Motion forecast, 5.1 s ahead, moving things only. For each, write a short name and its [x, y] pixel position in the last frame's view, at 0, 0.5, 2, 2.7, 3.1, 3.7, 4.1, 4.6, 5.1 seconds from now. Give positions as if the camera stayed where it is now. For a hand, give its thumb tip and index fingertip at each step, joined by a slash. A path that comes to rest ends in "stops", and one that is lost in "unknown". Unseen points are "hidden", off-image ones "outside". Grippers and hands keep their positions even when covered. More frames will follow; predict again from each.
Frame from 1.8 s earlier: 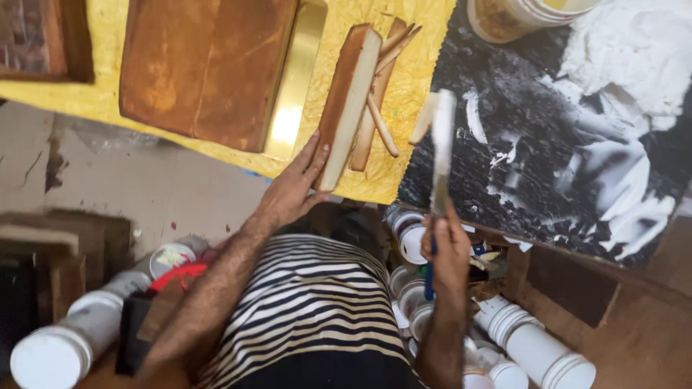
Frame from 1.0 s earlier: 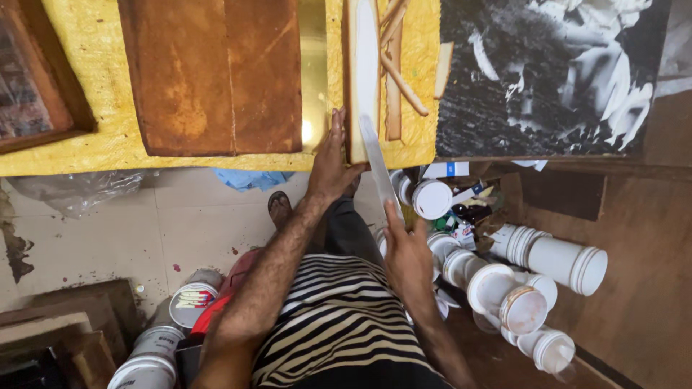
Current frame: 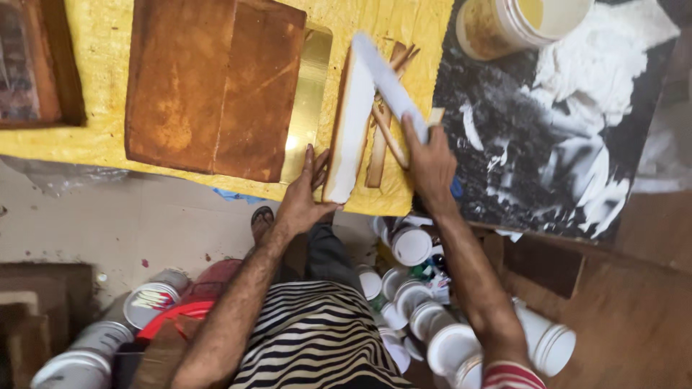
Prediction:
blue-handled palette knife: [409, 117] [384, 243] [431, 249] [484, 217] [598, 223] [558, 212] [519, 197] [528, 199] [377, 187]
long thick cake strip: [350, 121] [354, 113] [401, 122] [410, 124] [416, 106] stops
left hand: [340, 205]/[303, 142] [348, 198]/[305, 139] [385, 188]/[346, 133] [377, 208]/[352, 136] [283, 106]/[263, 95] [324, 136]/[291, 108] [339, 124]/[312, 103] [264, 120]/[237, 88] [307, 102]/[305, 59]
right hand: [419, 137]/[405, 110] [395, 273]/[387, 246] [439, 270]/[432, 245] [500, 261]/[501, 237] [588, 246]/[598, 233] [551, 230]/[565, 219] [508, 225]/[519, 202] [521, 234]/[530, 219] [379, 221]/[378, 196]

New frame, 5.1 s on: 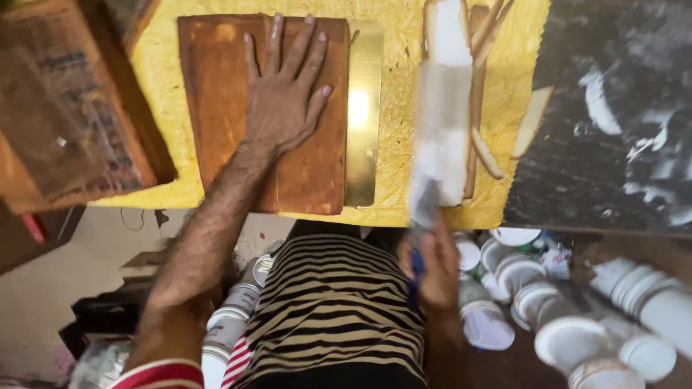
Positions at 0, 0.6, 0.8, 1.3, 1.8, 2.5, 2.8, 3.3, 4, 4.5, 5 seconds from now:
blue-handled palette knife: [425, 189] [372, 163] [353, 145] [359, 168] [357, 209] [338, 50] [431, 100] [370, 142] [607, 137] [635, 102] [635, 102]
long thick cake strip: [450, 97] [450, 97] [450, 97] [450, 97] [450, 97] [450, 97] [450, 97] [450, 97] [450, 97] [398, 99] [310, 76]
left hand: [329, 89]/[319, 34] [333, 90]/[326, 41] [334, 105]/[332, 60] [338, 120]/[335, 79] [335, 116]/[331, 78] [317, 135]/[315, 90] [300, 122]/[287, 74] [317, 150]/[311, 104] [429, 184]/[364, 121] [421, 203]/[388, 167] [282, 221]/[262, 196]
right hand: [427, 235]/[428, 200] [375, 206]/[376, 177] [361, 198]/[367, 167] [367, 226]/[371, 196] [366, 267]/[369, 237] [337, 77]/[348, 36] [416, 147]/[431, 105] [368, 187]/[365, 150] [561, 185]/[596, 157] [460, 98]/[435, 84] [333, 68]/[347, 42]

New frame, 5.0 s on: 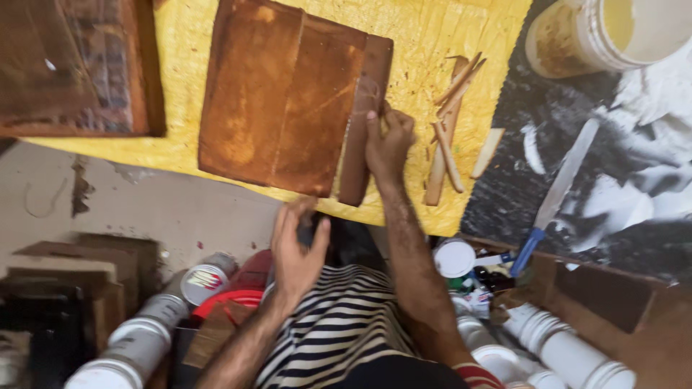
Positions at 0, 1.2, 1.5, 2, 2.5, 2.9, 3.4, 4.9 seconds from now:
long thick cake strip: [364, 121] [374, 111] [372, 105] [363, 88] [362, 100] [362, 100] [362, 100] [335, 185]
large brown cake slab: [281, 97] [281, 97] [281, 97] [281, 97] [281, 97] [281, 97] [281, 97] [322, 111]
small pale cake scrap: [488, 152] [488, 152] [488, 152] [488, 152] [488, 152] [489, 126] [500, 98] [510, 105]
left hand: [323, 223]/[312, 201] [351, 101]/[356, 61] [343, 134]/[346, 95] [327, 186]/[335, 127] [391, 90]/[369, 39] [378, 150]/[360, 93] [234, 181]/[229, 173] [289, 123]/[253, 102]
right hand: [375, 117]/[387, 101] [375, 96]/[397, 62] [372, 129]/[383, 104] [331, 186]/[349, 121] [445, 198]/[451, 181] [476, 129]/[494, 122] [493, 101]/[500, 96] [435, 170]/[430, 171]

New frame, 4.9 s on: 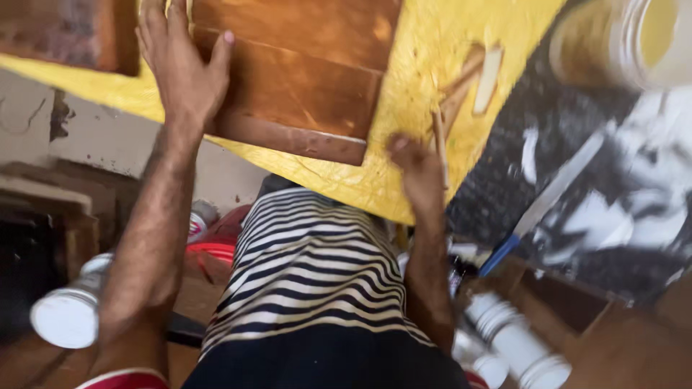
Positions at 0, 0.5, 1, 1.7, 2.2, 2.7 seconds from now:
large brown cake slab: [292, 49] [281, 63] stops
small pale cake scrap: [488, 80] [488, 80] [495, 94] [520, 147] [441, 158] hidden
left hand: [236, 44]/[191, 0] [371, 181]/[397, 148] [377, 184]/[381, 119] [381, 176]/[381, 155] [378, 189]/[395, 149] [341, 102]/[340, 34]
right hand: [399, 147]/[394, 148] [506, 113]/[530, 104] [490, 93]/[511, 90] [508, 152]/[547, 132] [443, 157]/[458, 137] [466, 10]/outside

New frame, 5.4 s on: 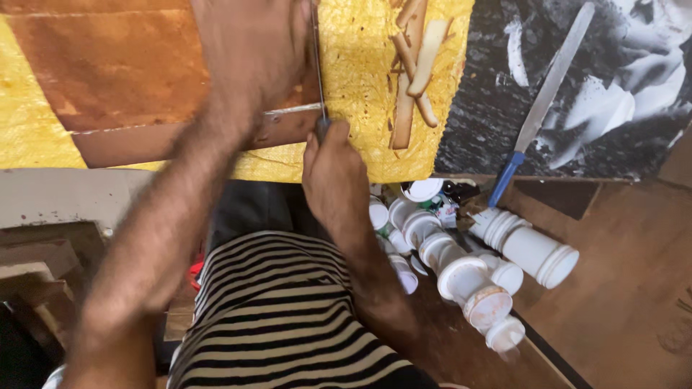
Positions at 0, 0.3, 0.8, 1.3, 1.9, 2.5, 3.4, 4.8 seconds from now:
long thick cake strip: [173, 140] [173, 140] [173, 140] [173, 140] [173, 140] [173, 140] [151, 80] outside
large brown cake slab: [162, 38] [162, 38] [162, 38] [162, 38] [162, 38] [162, 38] outside outside
long dark-handled cake knife: [319, 70] [323, 85] [324, 82] [316, 107] [342, 92] [316, 43] [313, 51] outside
squarish cake offcut: hidden hidden hidden hidden [391, 80] outside stops
short cake crust strip: hidden hidden hidden [328, 47] [370, 29] outside stops
right hand: [313, 148]/[333, 145] [314, 153]/[335, 148] [314, 158]/[334, 152] [312, 171]/[332, 163] [325, 163]/[342, 159] [307, 139]/[328, 134] [318, 144]/[334, 140] outside

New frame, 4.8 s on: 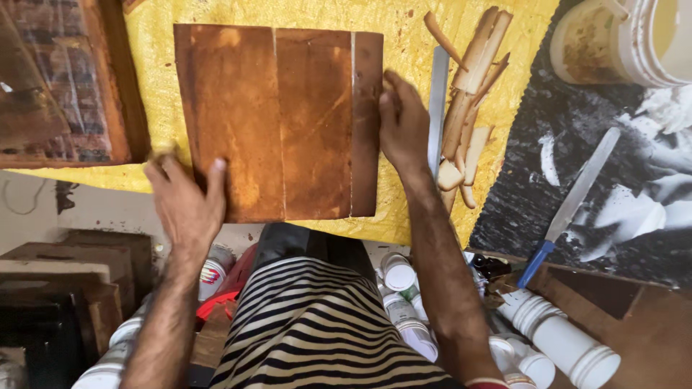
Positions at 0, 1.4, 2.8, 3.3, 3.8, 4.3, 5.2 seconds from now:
long thick cake strip: [367, 124] [386, 149] stops
large brown cake slab: [268, 124] [308, 146] stops
long dark-handled cake knife: [437, 124] [439, 144] [391, 160] [395, 159] [393, 169] [392, 164] [392, 151]
long flat cake crust strip: hidden hidden hidden hidden hidden [397, 137] [440, 129]
left hand: [223, 159]/[179, 144] [386, 119]/[375, 73] unknown
right hand: [386, 97]/[391, 72] [418, 226]/[430, 211] [386, 217]/[399, 216] [387, 210]/[401, 207] [386, 216]/[400, 211] [385, 221]/[400, 212] [393, 213]/[407, 207]

